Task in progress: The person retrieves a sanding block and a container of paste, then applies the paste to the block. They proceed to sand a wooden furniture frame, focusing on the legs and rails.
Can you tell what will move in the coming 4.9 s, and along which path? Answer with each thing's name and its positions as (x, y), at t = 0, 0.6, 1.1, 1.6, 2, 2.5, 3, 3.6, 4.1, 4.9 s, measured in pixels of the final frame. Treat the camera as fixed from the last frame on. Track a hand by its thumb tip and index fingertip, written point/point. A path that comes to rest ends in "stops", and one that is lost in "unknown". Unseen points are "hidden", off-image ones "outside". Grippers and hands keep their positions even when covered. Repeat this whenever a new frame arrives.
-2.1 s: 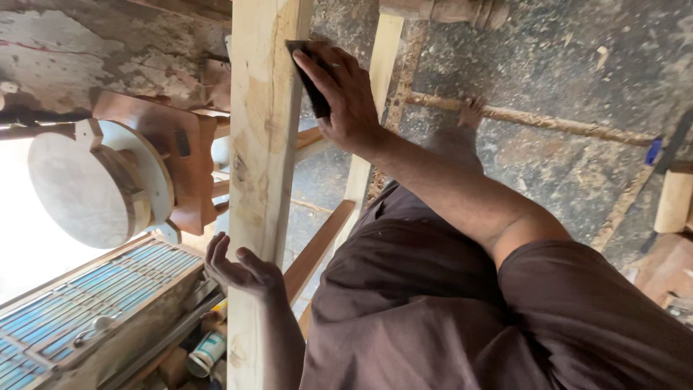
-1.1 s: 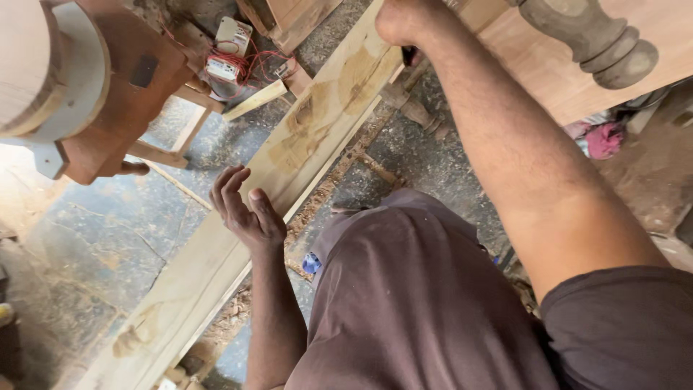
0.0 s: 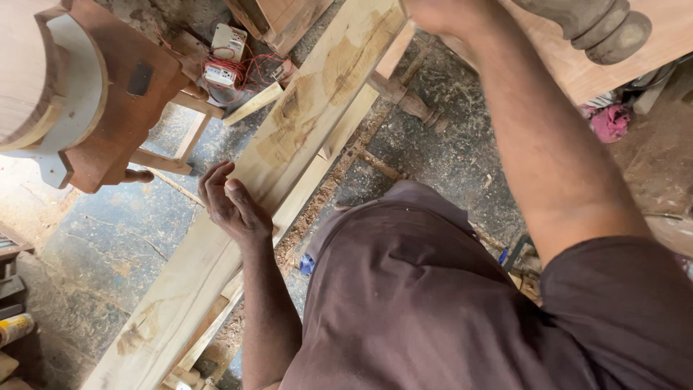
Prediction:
black sanding block with paste: (388, 55) (385, 75) (385, 72) (398, 77) (420, 63) (394, 72) (398, 76) (389, 84) (386, 85) (383, 77)

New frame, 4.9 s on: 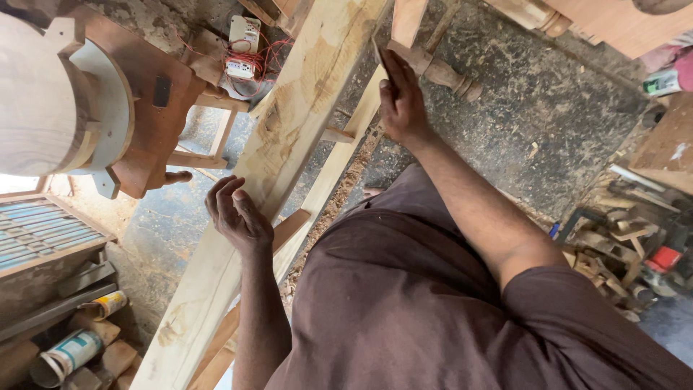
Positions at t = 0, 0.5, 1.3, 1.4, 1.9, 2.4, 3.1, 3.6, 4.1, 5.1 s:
black sanding block with paste: (383, 62) (383, 94) outside outside outside outside outside outside (430, 10) outside
left hand: (235, 190)/(241, 182) (232, 192)/(239, 182) (216, 211)/(223, 198) (217, 214)/(224, 201) (220, 215)/(226, 199) (219, 206)/(227, 198) (205, 220)/(201, 215) (192, 227)/(192, 222) (198, 225)/(196, 219) (216, 239)/(210, 221)
right hand: (383, 84)/(383, 52) (388, 105)/(383, 70) outside outside outside outside outside outside (433, 22)/outside outside

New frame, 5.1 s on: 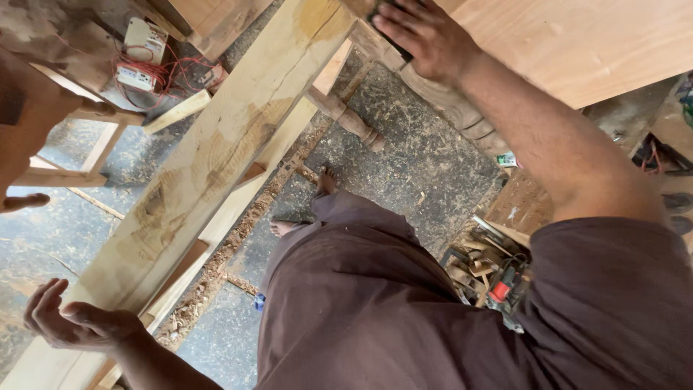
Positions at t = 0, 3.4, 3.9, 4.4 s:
black sanding block with paste: (391, 29) (461, 60) (561, 97) (519, 195)
right hand: (405, 40)/(379, 23) (466, 69)/(443, 57) (554, 105)/(553, 78) (524, 199)/(523, 182)

